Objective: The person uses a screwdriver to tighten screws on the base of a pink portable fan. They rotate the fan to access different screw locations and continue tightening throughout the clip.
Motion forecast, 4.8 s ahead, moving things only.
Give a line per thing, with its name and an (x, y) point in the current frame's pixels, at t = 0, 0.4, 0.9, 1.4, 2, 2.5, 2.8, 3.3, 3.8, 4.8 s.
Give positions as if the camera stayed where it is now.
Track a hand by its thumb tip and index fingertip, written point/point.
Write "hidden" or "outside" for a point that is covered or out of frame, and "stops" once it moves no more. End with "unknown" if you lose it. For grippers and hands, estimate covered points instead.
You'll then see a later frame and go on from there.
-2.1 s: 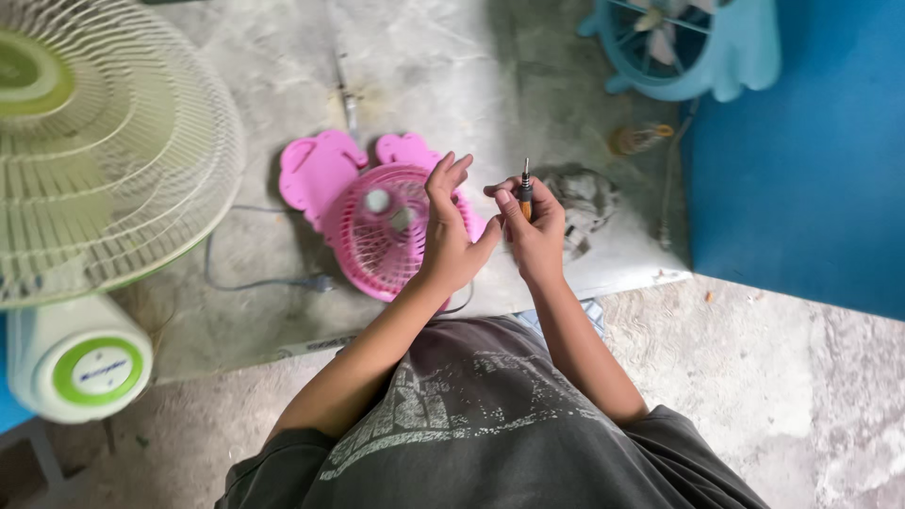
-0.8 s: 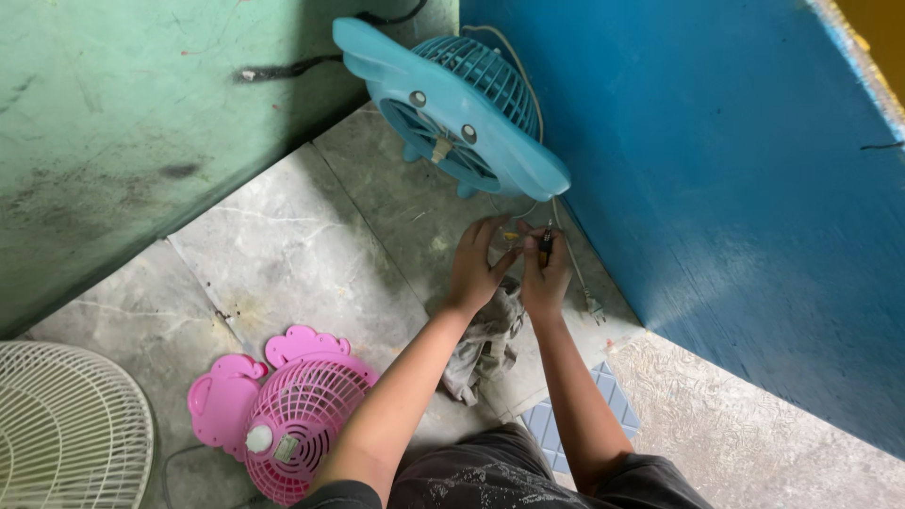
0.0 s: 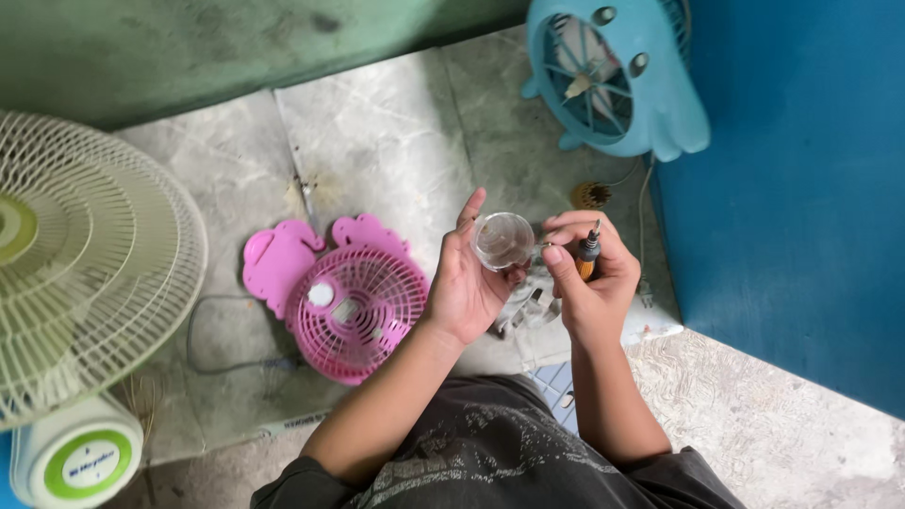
orange and black screwdriver: (588, 254) (518, 262) (518, 237) (520, 208) (535, 224) (537, 230) (544, 221) (542, 236) (540, 232) (531, 238)
clear plastic cap with yellow loop: (503, 242) (463, 258) (461, 258) (487, 216) (499, 235) (499, 240) (507, 231) (504, 242) stops
left hand: (465, 218)/(486, 187) (440, 238)/(461, 204) (444, 229)/(463, 212) (467, 198)/(460, 200) (501, 252)/(490, 216) (505, 262)/(480, 224) (508, 254)/(495, 224) (507, 265)/(488, 227) (504, 265)/(491, 229) (506, 275)/(484, 234)
right hand: (546, 245)/(555, 240) (487, 263)/(483, 244) (481, 244)/(485, 230) (501, 212)/(507, 213) (517, 231)/(523, 224) (515, 238)/(526, 223) (527, 231)/(531, 216) (519, 247)/(531, 236) (521, 248)/(529, 235) (515, 248)/(518, 231)

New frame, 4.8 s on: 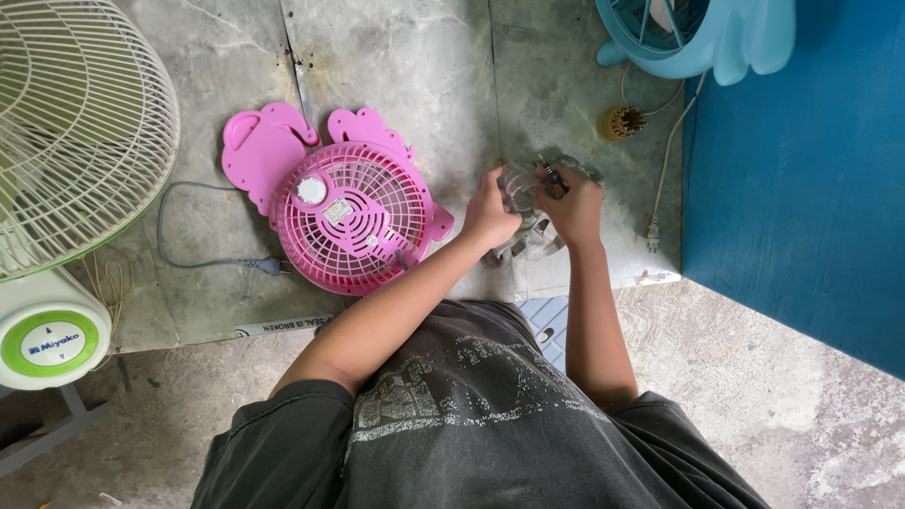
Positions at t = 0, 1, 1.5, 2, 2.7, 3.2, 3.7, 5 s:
pink portable fan: (339, 204) (339, 204) (339, 204) (339, 204) (383, 213) (357, 235) (329, 250) (344, 253)
orange and black screwdriver: (554, 181) (569, 169) (535, 190) (413, 209) (383, 200) (360, 198) (362, 211) (351, 205)
crumpled grey rag: (533, 226) (528, 210) (502, 200) (525, 212) stops
left hand: (517, 219)/(499, 170) (507, 186)/(503, 151) (503, 214)/(493, 170) (365, 220)/(351, 200) (337, 150)/(325, 158) (288, 182)/(284, 166) (302, 239)/(265, 168) (320, 187)/(297, 164)
right hand: (534, 190)/(541, 171) (546, 181)/(554, 155) (526, 194)/(514, 167) (397, 214)/(391, 194) (381, 208)/(377, 199) (363, 207)/(348, 178) (370, 223)/(344, 191) (349, 215)/(331, 181)

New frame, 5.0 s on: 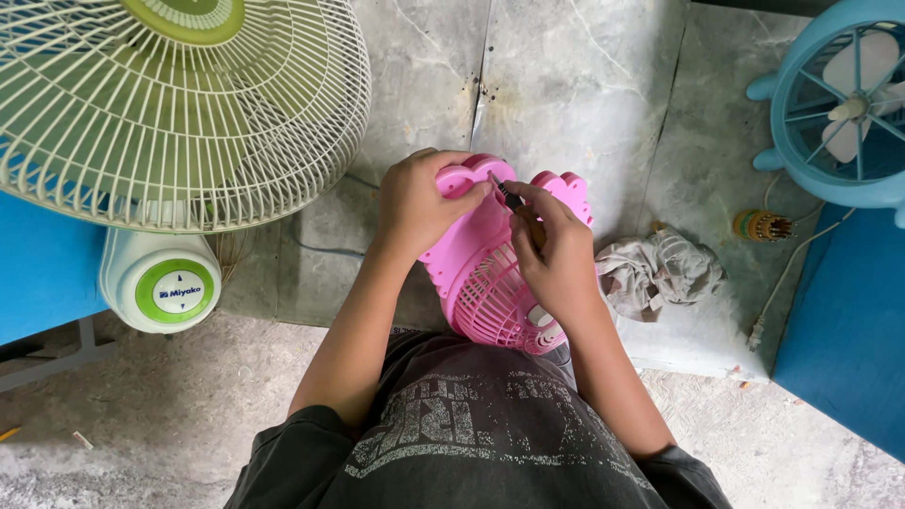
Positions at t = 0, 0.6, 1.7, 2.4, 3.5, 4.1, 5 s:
orange and black screwdriver: (522, 212) (516, 203) (515, 202) (514, 190) (526, 198) (517, 201) (515, 191)
right hand: (516, 221)/(512, 185) (514, 215)/(510, 182) (509, 221)/(516, 189) (515, 193)/(523, 176) (520, 203)/(529, 187) (511, 222)/(523, 188) (515, 195)/(522, 191)

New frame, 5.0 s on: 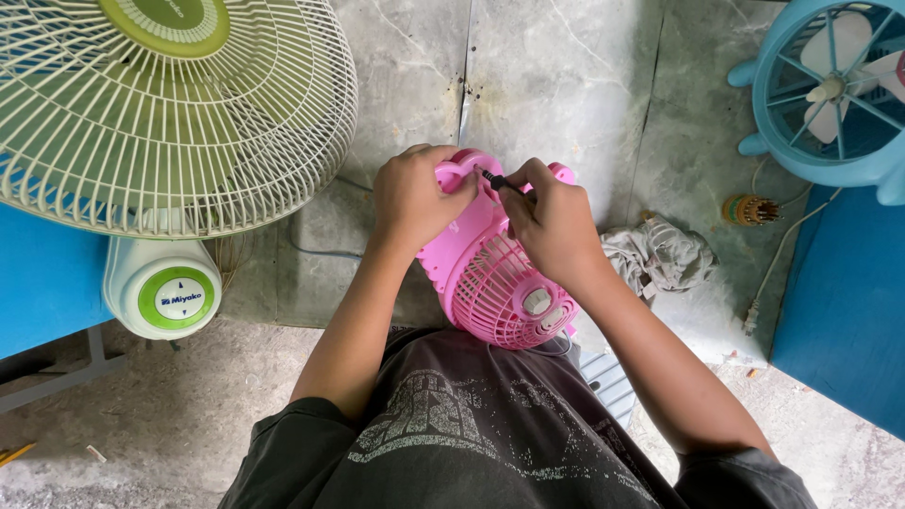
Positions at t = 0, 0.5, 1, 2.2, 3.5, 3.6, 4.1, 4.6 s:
orange and black screwdriver: (506, 188) (499, 183) (497, 182) (522, 182) (515, 193) (514, 196) (525, 192) (510, 202)
right hand: (506, 192)/(513, 188) (512, 206)/(515, 184) (499, 189)/(504, 171) (513, 183)/(534, 173) (537, 216)/(533, 196) (535, 222)/(533, 196) (532, 210)/(553, 193) (515, 230)/(529, 204)

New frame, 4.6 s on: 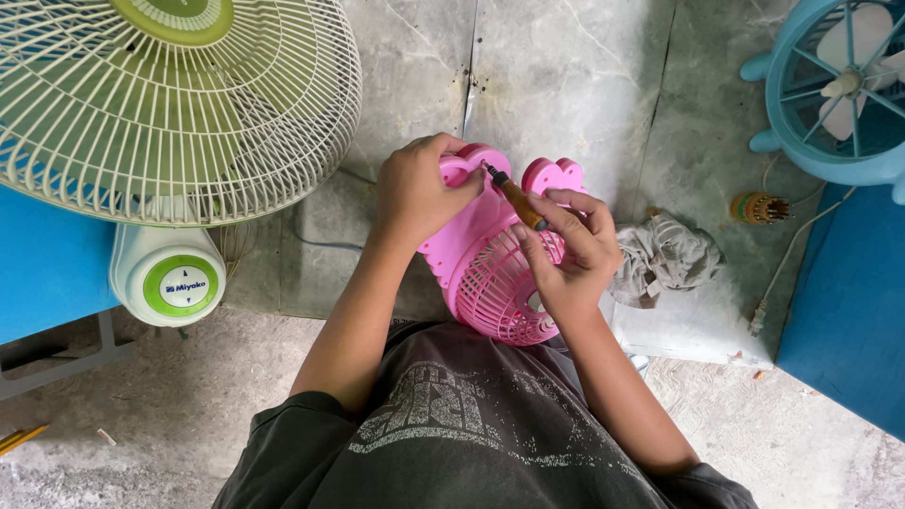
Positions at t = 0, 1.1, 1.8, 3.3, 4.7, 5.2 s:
right hand: (521, 226)/(536, 200) (549, 212)/(547, 203) (525, 212)/(545, 197) stops

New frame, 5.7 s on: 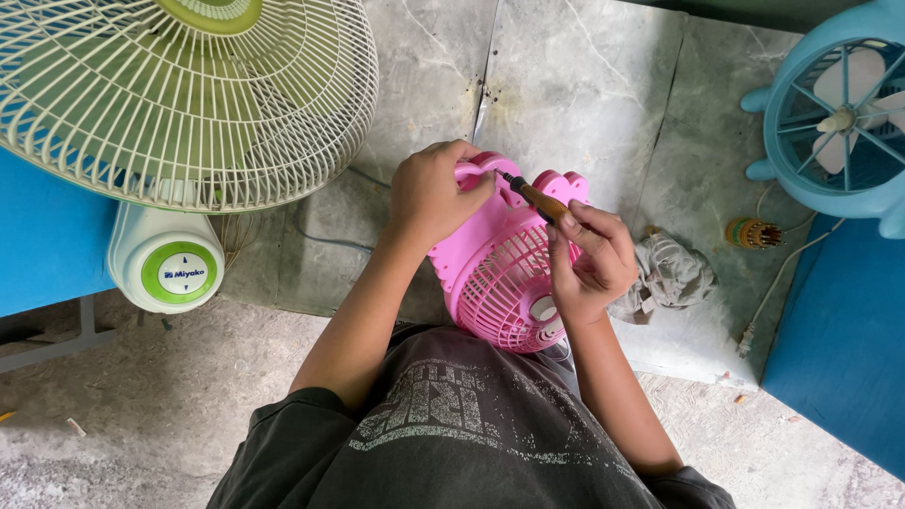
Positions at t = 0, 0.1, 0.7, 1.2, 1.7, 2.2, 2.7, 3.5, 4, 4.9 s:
right hand: (551, 222)/(565, 219) (558, 222)/(567, 216) (539, 238)/(554, 237) (545, 231)/(558, 230) (544, 236)/(558, 229) (543, 239)/(556, 226) (548, 227)/(562, 220) (554, 235)/(563, 225) (547, 232)/(574, 224) (553, 236)/(572, 230)

